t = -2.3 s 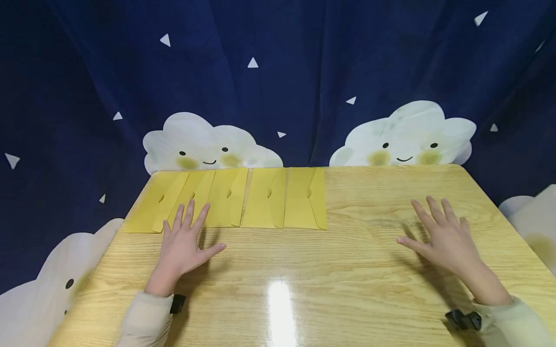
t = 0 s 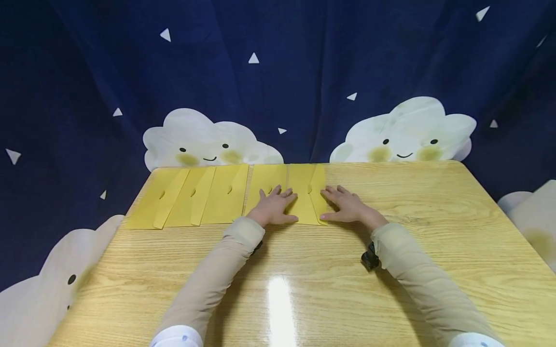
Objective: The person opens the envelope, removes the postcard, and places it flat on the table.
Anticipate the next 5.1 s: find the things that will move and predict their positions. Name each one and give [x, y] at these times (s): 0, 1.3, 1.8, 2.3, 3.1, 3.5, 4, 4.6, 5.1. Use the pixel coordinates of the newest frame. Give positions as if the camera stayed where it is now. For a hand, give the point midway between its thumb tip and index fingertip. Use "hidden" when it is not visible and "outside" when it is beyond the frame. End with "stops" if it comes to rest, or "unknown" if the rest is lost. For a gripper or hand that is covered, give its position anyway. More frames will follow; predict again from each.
yellow envelope: [307, 194] [311, 201] [315, 207] [318, 212] [323, 223] [324, 228] [326, 234] [325, 241] [325, 242]
right hand: [324, 203] [330, 215] [334, 220] [338, 227] [343, 240] [344, 245] [347, 252] [347, 260] unknown

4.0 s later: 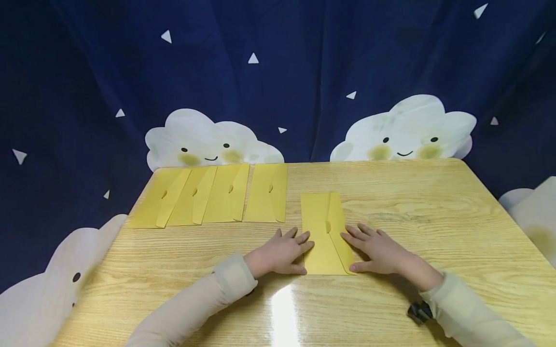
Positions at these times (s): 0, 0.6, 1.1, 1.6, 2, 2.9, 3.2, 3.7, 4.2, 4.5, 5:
left hand: [313, 257] [312, 265] [315, 258] [325, 234] [332, 235] stops

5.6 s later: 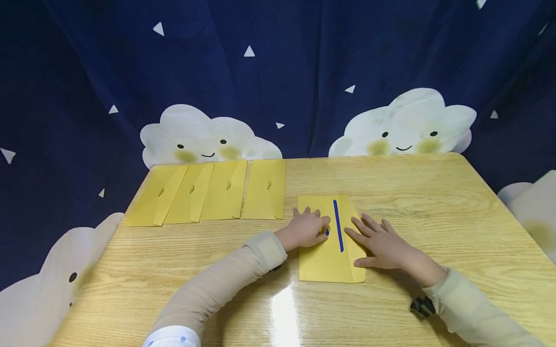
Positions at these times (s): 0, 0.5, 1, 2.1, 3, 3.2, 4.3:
left hand: [329, 233] [327, 231] [331, 225] [345, 229] stops

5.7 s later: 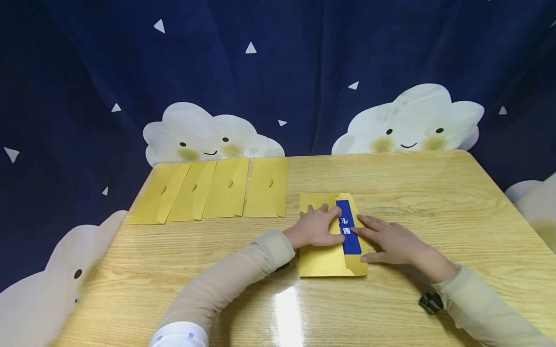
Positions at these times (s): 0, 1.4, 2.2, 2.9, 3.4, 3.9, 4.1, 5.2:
blue postcard with white lettering: [344, 227] [350, 229] [353, 230] [362, 231] [369, 231] [377, 231] [381, 231] [386, 230]
right hand: [358, 243] [355, 241] [362, 242] [372, 243] [380, 244] [387, 244] [391, 244] [396, 220]

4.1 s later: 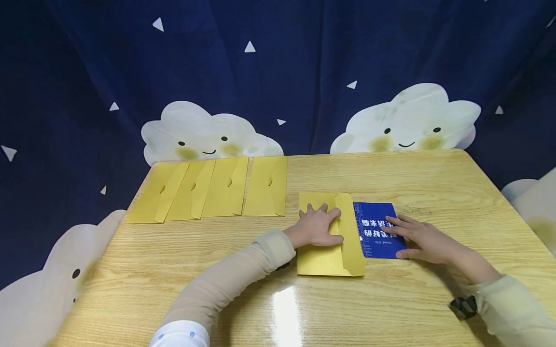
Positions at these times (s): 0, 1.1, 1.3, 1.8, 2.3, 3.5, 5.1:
yellow envelope: [326, 233] [326, 233] [326, 233] [327, 233] [328, 233] [330, 233] [357, 214]
blue postcard with white lettering: [380, 229] [384, 229] [385, 228] [386, 227] [388, 226] [397, 225] hidden
left hand: [343, 227] [343, 227] [343, 227] [344, 227] [345, 227] [316, 251] [349, 235]
right hand: [389, 243] [394, 219] [393, 216] [393, 212] [402, 205] [411, 212] unknown

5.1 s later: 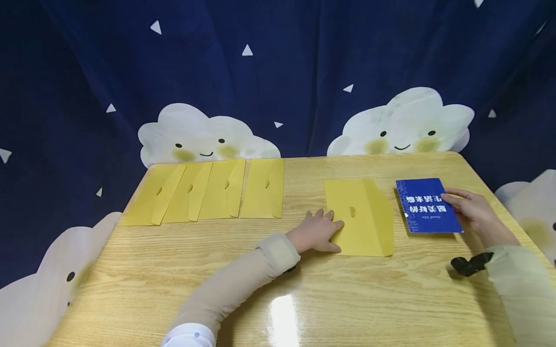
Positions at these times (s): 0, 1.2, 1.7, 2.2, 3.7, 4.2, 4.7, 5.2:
yellow envelope: [354, 216] [372, 199] [378, 194] hidden [405, 183] stops
blue postcard with white lettering: hidden hidden hidden [454, 192] [455, 178] stops
left hand: [345, 237] [366, 219] [372, 214] unknown

